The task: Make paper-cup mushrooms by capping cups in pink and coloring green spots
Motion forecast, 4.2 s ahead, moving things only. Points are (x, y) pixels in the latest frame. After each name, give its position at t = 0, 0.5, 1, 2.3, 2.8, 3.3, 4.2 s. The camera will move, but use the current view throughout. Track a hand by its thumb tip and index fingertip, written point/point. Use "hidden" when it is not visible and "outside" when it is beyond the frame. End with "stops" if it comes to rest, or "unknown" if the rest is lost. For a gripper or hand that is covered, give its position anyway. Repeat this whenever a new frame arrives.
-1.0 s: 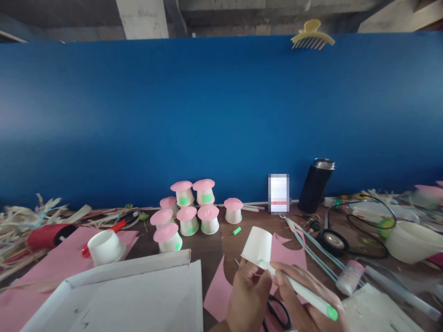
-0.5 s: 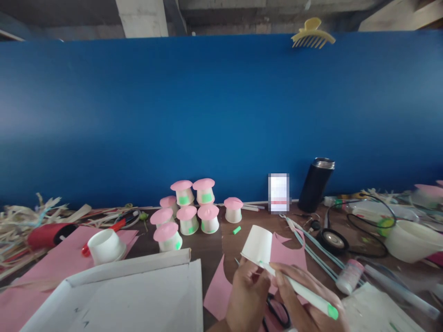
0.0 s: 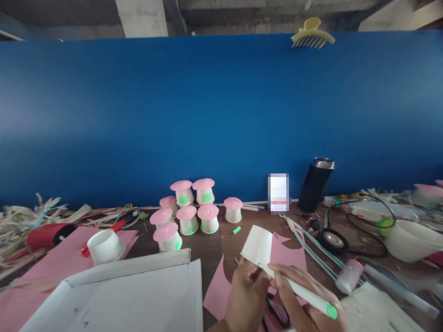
white paper cup: (258, 246) (258, 245) (285, 265) (266, 262) stops
white marker with green end: (299, 290) (308, 294) (310, 253) hidden hidden (315, 290) (313, 290)
left hand: (268, 270)/(279, 269) (265, 266)/(274, 275) (289, 284)/(292, 291) (254, 252)/(260, 251) (255, 256)/(257, 252) stops
right hand: (279, 281)/(271, 270) (288, 286)/(278, 269) (299, 249)/(295, 234) unknown

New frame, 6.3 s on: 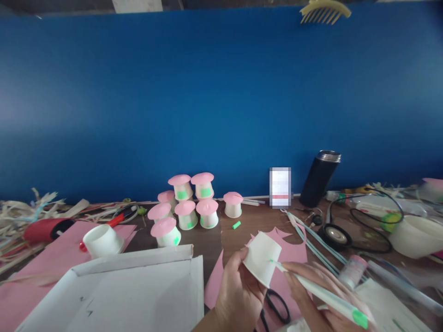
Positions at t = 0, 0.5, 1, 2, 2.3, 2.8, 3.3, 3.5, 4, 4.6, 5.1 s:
white marker with green end: (318, 291) (318, 290) (353, 291) (333, 260) (339, 291) (328, 293) (324, 292) (323, 290) (323, 291) (323, 291) (334, 297)
left hand: (247, 247)/(252, 244) (247, 246)/(249, 246) (245, 246)/(247, 246) (268, 261)/(261, 261) (259, 254)/(254, 250) (260, 254)/(256, 248) (261, 256)/(258, 250) (261, 255)/(259, 249) (261, 256)/(259, 250) (260, 256)/(257, 251) (260, 255)/(258, 247)
right hand: (296, 281)/(285, 269) (295, 282)/(285, 271) (318, 266)/(314, 251) (321, 248)/(313, 231) (313, 276)/(302, 247) (300, 282)/(293, 267) (297, 283)/(290, 269) (297, 284)/(290, 271) (298, 282)/(291, 267) (299, 282)/(292, 268) (306, 283)/(297, 270)

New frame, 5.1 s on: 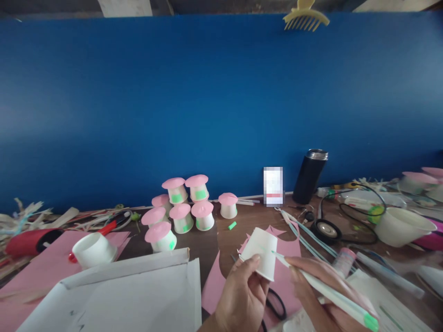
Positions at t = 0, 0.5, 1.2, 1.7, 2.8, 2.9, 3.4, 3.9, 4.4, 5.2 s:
white marker with green end: (324, 289) (320, 285) (314, 282) (314, 284) (312, 288) (311, 288) (310, 290) (308, 290) (302, 293) (331, 288)
right hand: (298, 277)/(290, 265) (295, 276)/(288, 264) (291, 275)/(284, 262) (292, 277)/(285, 264) (291, 280)/(282, 269) (290, 282)/(282, 272) (288, 282)/(279, 272) (287, 283)/(279, 273) (282, 287)/(275, 278) (307, 274)/(297, 255)

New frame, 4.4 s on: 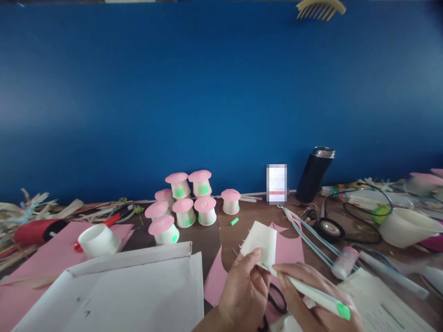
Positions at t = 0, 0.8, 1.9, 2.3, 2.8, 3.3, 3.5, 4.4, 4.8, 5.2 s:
white marker with green end: (305, 289) (336, 285) (322, 287) (322, 286) (318, 286) (316, 287) (315, 287) (312, 290) (310, 291) (304, 290)
right hand: (285, 283)/(279, 274) (311, 270)/(301, 251) (297, 275)/(289, 262) (298, 277)/(290, 262) (295, 276)/(287, 262) (293, 276)/(286, 264) (292, 276)/(285, 265) (289, 280)/(281, 269) (288, 282)/(282, 274) (286, 282)/(278, 275)

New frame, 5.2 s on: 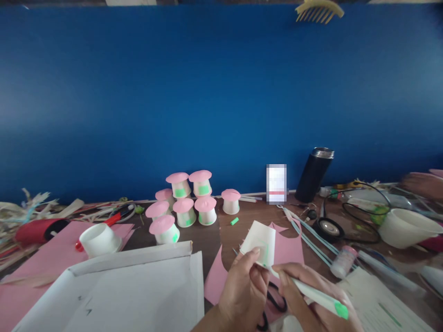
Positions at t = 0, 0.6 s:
white marker with green end: (303, 289) (335, 282)
right hand: (285, 281)/(277, 274) (313, 272)/(304, 250)

